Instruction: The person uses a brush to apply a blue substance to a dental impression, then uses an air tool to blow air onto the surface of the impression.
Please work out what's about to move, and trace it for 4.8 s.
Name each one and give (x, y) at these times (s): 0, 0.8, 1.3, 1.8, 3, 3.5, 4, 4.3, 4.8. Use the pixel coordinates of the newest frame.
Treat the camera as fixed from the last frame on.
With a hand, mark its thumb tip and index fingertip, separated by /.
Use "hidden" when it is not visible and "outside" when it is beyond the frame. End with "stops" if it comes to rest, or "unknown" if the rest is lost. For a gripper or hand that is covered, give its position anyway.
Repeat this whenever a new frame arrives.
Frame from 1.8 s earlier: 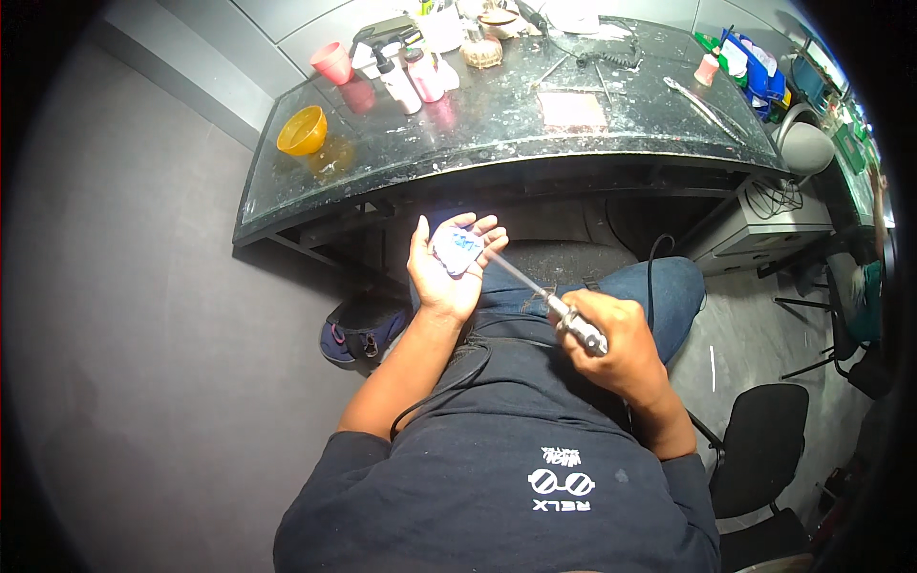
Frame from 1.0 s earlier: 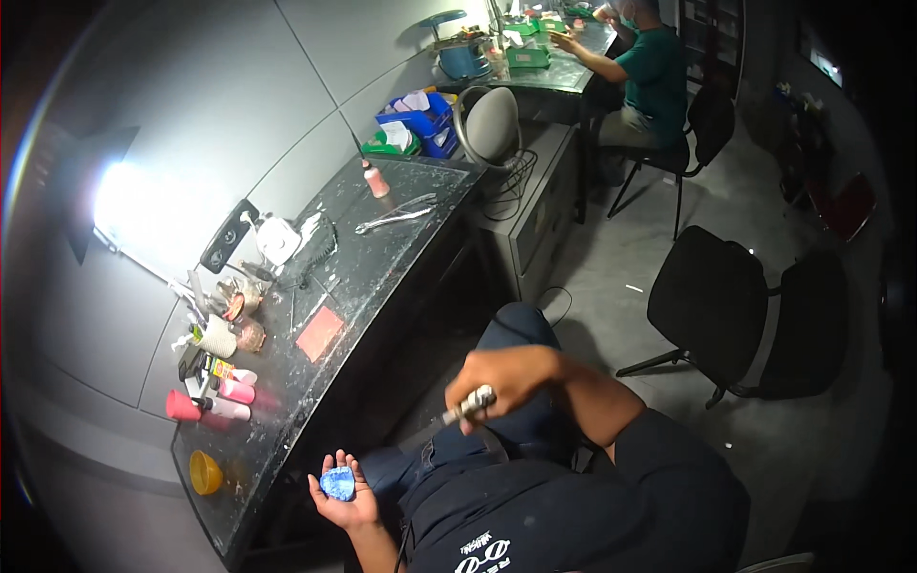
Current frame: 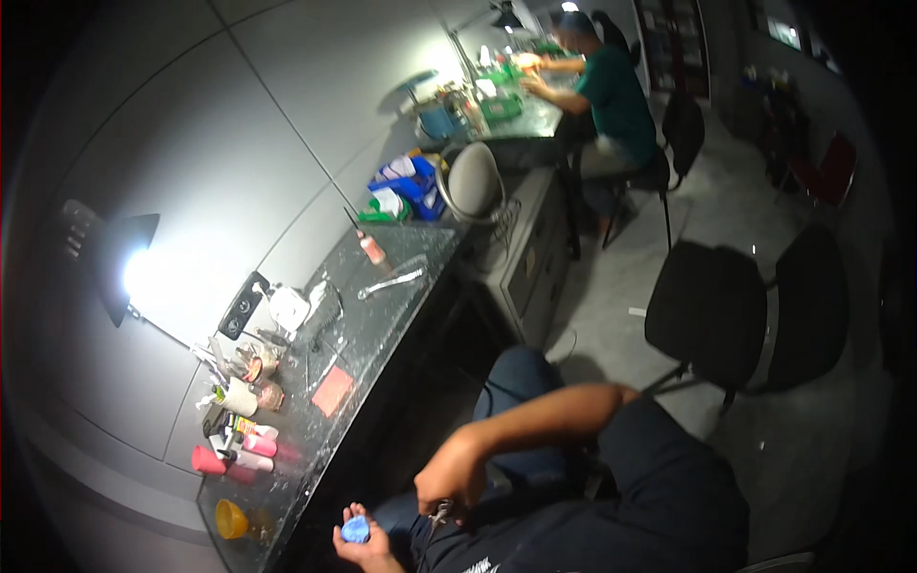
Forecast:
blue dental cast: (355, 530) (360, 526) (361, 527) (358, 528) (365, 515) (364, 523) (365, 517) (368, 516) (365, 527)
metal air blow gun: (440, 513) (474, 472) (442, 445) (422, 503) (439, 499) (428, 490) (428, 497) (428, 497) (441, 464)
right hand: (468, 519)/(453, 507) (492, 475)/(470, 461) (454, 454)/(438, 451) (429, 520)/(434, 503) (446, 502)/(436, 501) (431, 500)/(430, 489) (435, 504)/(425, 496) (432, 505)/(424, 497) (441, 480)/(434, 469)

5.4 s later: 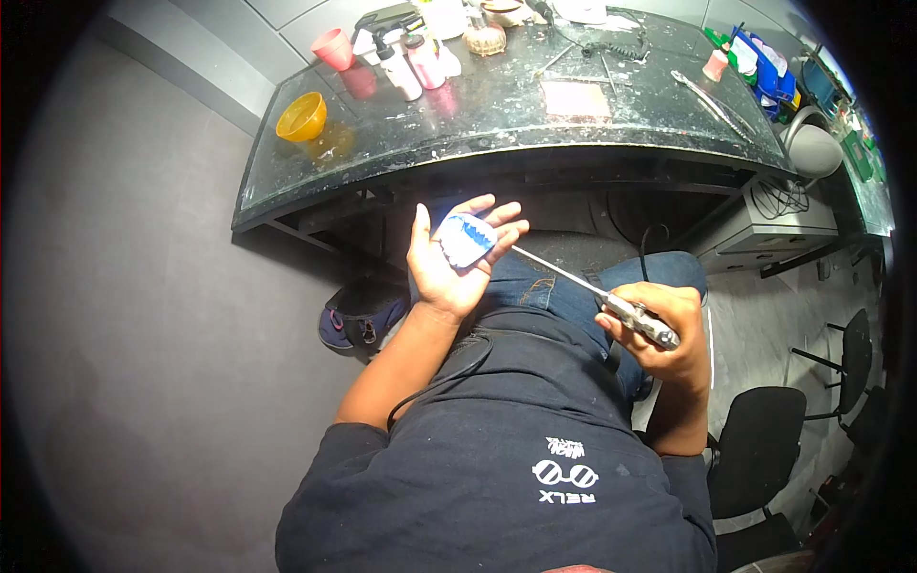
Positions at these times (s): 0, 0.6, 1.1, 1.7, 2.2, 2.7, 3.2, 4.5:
blue dental cast: (466, 239) (476, 229) (479, 230) (485, 233) (485, 237) (473, 250) (463, 260) (516, 101)
metal air blow gun: (619, 307) (579, 305) (578, 305) (575, 307) (580, 302) (594, 320) (715, 252) (695, 178)
left hand: (417, 200)/(487, 193) (424, 203)/(482, 190) (426, 201)/(489, 187) (429, 202)/(495, 187) (432, 202)/(501, 190) (426, 201)/(496, 196) (403, 192)/(502, 202) (499, 52)/(562, 88)
right hand: (607, 320)/(615, 303) (580, 316)/(581, 299) (577, 321)/(576, 297) (571, 319)/(570, 299) (574, 313)/(575, 298) (586, 327)/(589, 311) (720, 229)/(713, 227) (710, 201)/(719, 198)

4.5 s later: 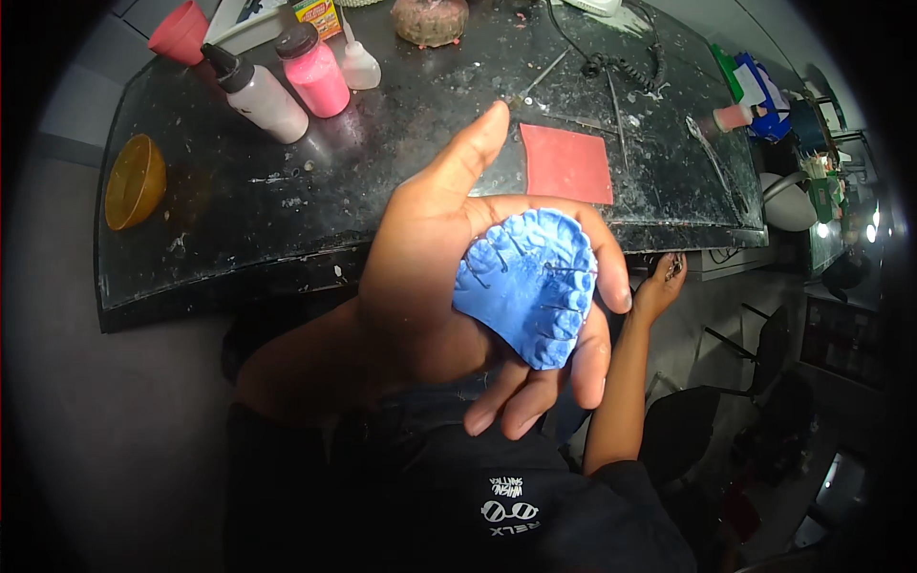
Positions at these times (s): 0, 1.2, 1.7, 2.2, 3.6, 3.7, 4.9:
blue dental cast: (527, 285) (533, 251) (463, 100) (462, 120) (456, 115) (464, 113) (483, 131)
dark-handled brush with bottle cap: (757, 110) (757, 110) (757, 110) (770, 109) (800, 133) (811, 136) (604, 106)
left hand: (495, 107)/(623, 293) (467, 73)/(622, 245) (427, 5)/(519, 83) (425, 28)/(511, 103) (417, 29)/(504, 98) (428, 27)/(518, 98) (448, 33)/(547, 107)
right hand: (668, 250)/(677, 244) (701, 270)/(716, 271) (765, 95)/(776, 115) (767, 91)/(762, 106) (809, 121)/(798, 123) (830, 141)/(813, 135) (647, 116)/(616, 111)

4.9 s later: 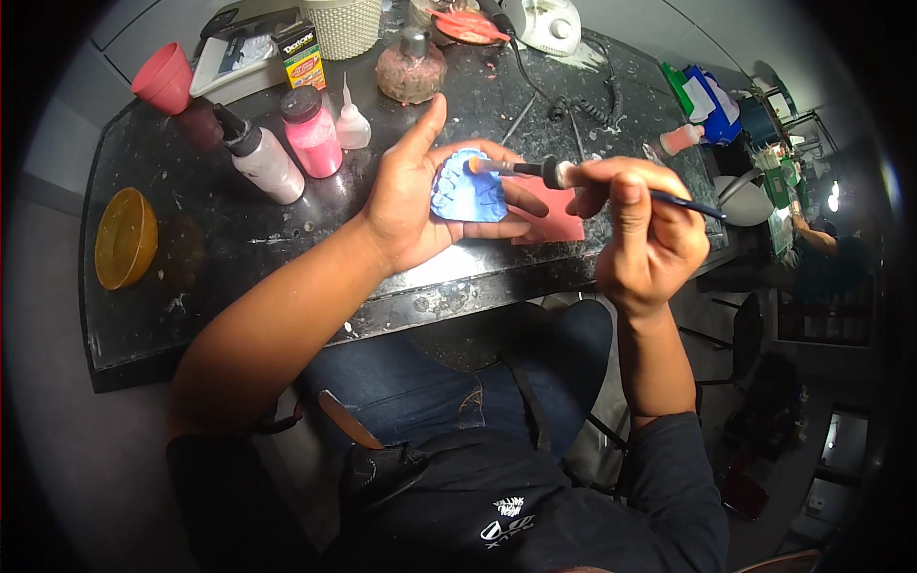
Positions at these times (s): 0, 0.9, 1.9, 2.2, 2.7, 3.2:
blue dental cast: (468, 188) (459, 191) (455, 193) (456, 192) (459, 186) (454, 175)
dark-handled brush with bottle cap: (585, 178) (558, 206) (569, 230) (572, 226) (580, 219) (553, 238)
left hand: (432, 96)/(523, 161) (416, 86)/(534, 166) (405, 84)/(535, 178) (403, 82)/(534, 177) (404, 82)/(532, 166) (393, 82)/(510, 142)
right hand: (615, 173)/(589, 169) (603, 204)/(578, 193) (617, 220)/(583, 211) (615, 231)/(583, 221) (615, 222)/(586, 213) (579, 223)/(564, 216)

